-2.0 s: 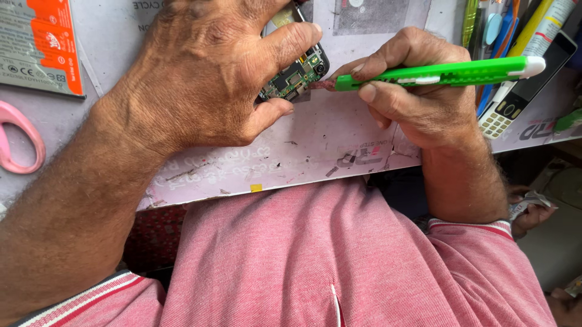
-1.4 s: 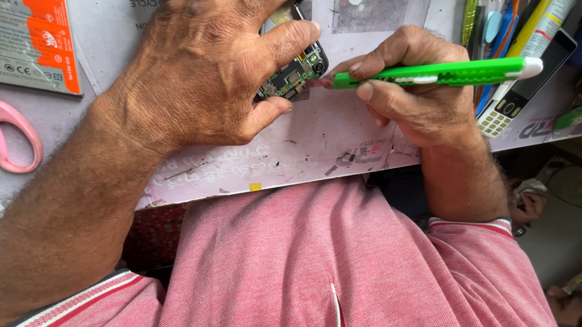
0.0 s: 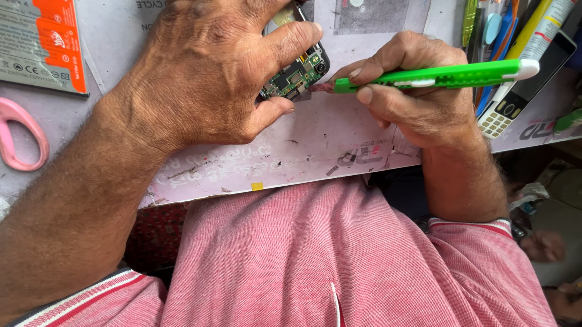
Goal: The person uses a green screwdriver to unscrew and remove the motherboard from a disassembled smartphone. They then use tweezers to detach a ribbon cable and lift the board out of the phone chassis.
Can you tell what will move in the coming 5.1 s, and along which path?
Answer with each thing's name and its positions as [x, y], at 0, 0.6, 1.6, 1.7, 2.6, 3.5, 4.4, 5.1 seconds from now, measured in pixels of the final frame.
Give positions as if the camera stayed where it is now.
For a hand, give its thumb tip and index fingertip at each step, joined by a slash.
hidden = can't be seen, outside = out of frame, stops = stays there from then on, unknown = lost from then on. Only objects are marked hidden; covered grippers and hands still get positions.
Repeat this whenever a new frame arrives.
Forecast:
opened smartphone with exposed motherboard: [282, 59] [283, 59] [284, 58] [284, 55] [263, 62] [289, 70] [280, 78] [278, 78]
green utility knife: [429, 77] [511, 65] [437, 32] stops
lime-green precision screwdriver: [470, 22] [470, 22] [470, 22] [470, 22] [470, 22] outside [461, 12] [463, 15]
left hand: [288, 110]/[314, 32] [271, 101]/[310, 31] [270, 95]/[311, 23] [271, 95]/[309, 24] [265, 103]/[298, 40] [303, 114]/[311, 22] [297, 121]/[285, 24] [289, 121]/[272, 22]
right hand: [365, 89]/[374, 84] [431, 73]/[434, 65] [339, 106]/[330, 99] [345, 106]/[339, 97] [472, 33]/[493, 0] [436, 31]/[450, 12] [450, 38]/[460, 31] [441, 34]/[470, 11]

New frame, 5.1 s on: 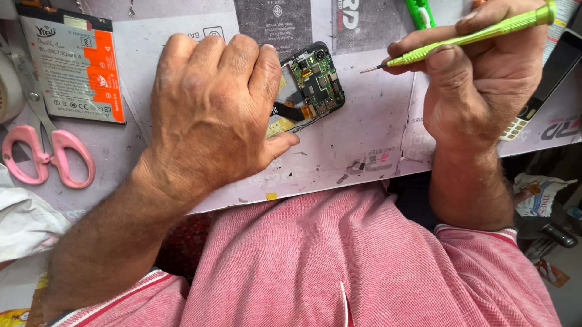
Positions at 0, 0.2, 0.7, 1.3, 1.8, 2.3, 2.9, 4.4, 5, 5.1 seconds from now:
opened smartphone with exposed motherboard: [280, 100] [279, 93] [271, 90] [284, 104] [278, 105] [279, 104] [276, 105] [273, 109] stops
lime-green precision screwdriver: [462, 40] [463, 35] [424, 41] [433, 61] [398, 107] [375, 123] [396, 118] [382, 123] [387, 124] [387, 124]
left hand: [294, 138]/[270, 51] [289, 131]/[263, 55] [295, 122]/[270, 58] [267, 85]/[279, 51] [273, 84]/[275, 50] [275, 96]/[278, 48] [283, 86]/[270, 57] stops
right hand: [446, 50]/[481, 24] [448, 44]/[480, 20] [444, 42]/[434, 30] [431, 61]/[435, 44] [363, 116]/[389, 95] [346, 133]/[372, 114] [362, 112]/[396, 92] [354, 109]/[402, 91] [355, 108]/[413, 94] [353, 103]/[417, 92]

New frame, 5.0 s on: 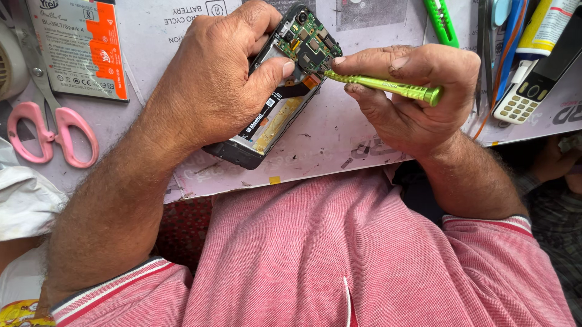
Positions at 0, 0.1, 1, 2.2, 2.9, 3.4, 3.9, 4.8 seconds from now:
lime-green precision screwdriver: [379, 84] [379, 83] [380, 71] [375, 82] [387, 62] [388, 62] [385, 60] [373, 73]
left hand: [290, 64]/[273, 41] [288, 65]/[271, 42] [295, 59]/[286, 28] [293, 60]/[278, 34] [289, 58]/[284, 7] [288, 57]/[281, 12] [288, 58]/[281, 11] [295, 52]/[294, 8]
right hand: [353, 85]/[406, 64] [351, 81]/[410, 61] [348, 68]/[413, 48] [346, 78]/[401, 55] [355, 64]/[427, 28] [366, 65]/[429, 28] [365, 62]/[426, 26] [353, 77]/[386, 41]

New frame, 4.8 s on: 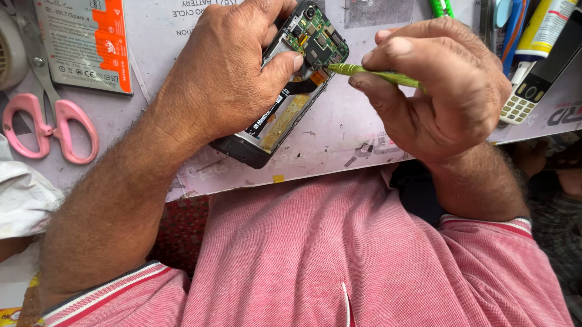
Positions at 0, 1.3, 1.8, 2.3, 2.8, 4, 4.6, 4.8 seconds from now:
lime-green precision screwdriver: [377, 75] [369, 79] [366, 76] [334, 71] [342, 78] [344, 77] [332, 76] [344, 77]
left hand: [298, 55]/[298, 11] [301, 44]/[297, 17] [304, 44]/[296, 19] [299, 44]/[295, 21] [302, 43]/[290, 28] [305, 41]/[295, 23] [303, 38]/[293, 18] [303, 39]/[293, 19]
right hand: [357, 79]/[392, 44] [344, 93]/[361, 57] [345, 94]/[357, 50] [342, 107]/[345, 72] [346, 100]/[341, 65] [361, 79]/[341, 53] [361, 94]/[342, 75] [358, 85]/[347, 61]

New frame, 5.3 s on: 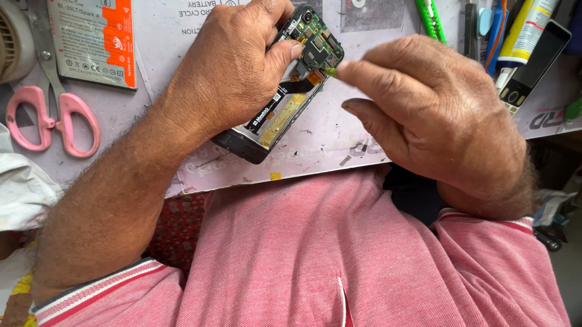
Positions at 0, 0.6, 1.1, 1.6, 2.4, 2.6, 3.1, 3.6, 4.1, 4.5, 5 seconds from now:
lime-green precision screwdriver: [334, 73] [354, 77] [352, 78] [340, 75] [355, 84] [354, 85] [340, 86] [352, 90] [363, 88] [360, 89] [361, 97]
right hand: [352, 94]/[347, 71] [347, 93]/[358, 60] [352, 96]/[355, 65] [355, 92]/[352, 63] [370, 85]/[357, 63] [354, 87]/[357, 58] [366, 88]/[353, 75] [354, 91]/[349, 69] [374, 86]/[371, 83] [366, 86]/[369, 83] [355, 98]/[365, 90]

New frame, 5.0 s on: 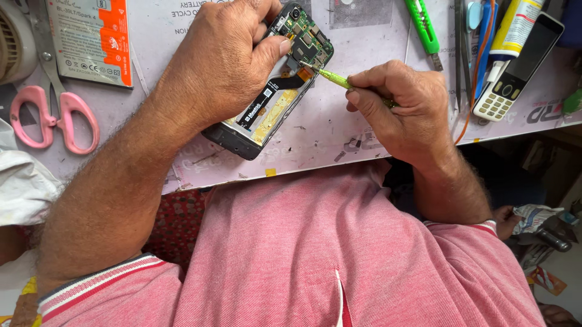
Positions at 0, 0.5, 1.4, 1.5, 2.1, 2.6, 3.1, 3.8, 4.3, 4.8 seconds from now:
lime-green precision screwdriver: [350, 85] [358, 84] [403, 55] [399, 32] stops
dark metal tweezers: [462, 53] [462, 53] [462, 53] [462, 53] [458, 43] [492, 110] [375, 91] [369, 86] [372, 75] [388, 46]
left hand: [287, 40]/[279, 24] [286, 40]/[277, 24] [280, 37]/[273, 15] [280, 38]/[272, 19] [283, 33]/[274, 26] [284, 31]/[274, 26] [280, 30]/[276, 23] [281, 30]/[276, 25] [281, 30]/[276, 25] [282, 37]/[272, 23]
right hand: [349, 92]/[359, 83] [358, 86]/[365, 77] [371, 76]/[385, 60] [401, 66]/[411, 55] [462, 77]/[467, 47] [471, 94]/[488, 92] [358, 89]/[378, 87] [357, 87]/[374, 87] [367, 77]/[385, 74] [381, 42]/[396, 50]

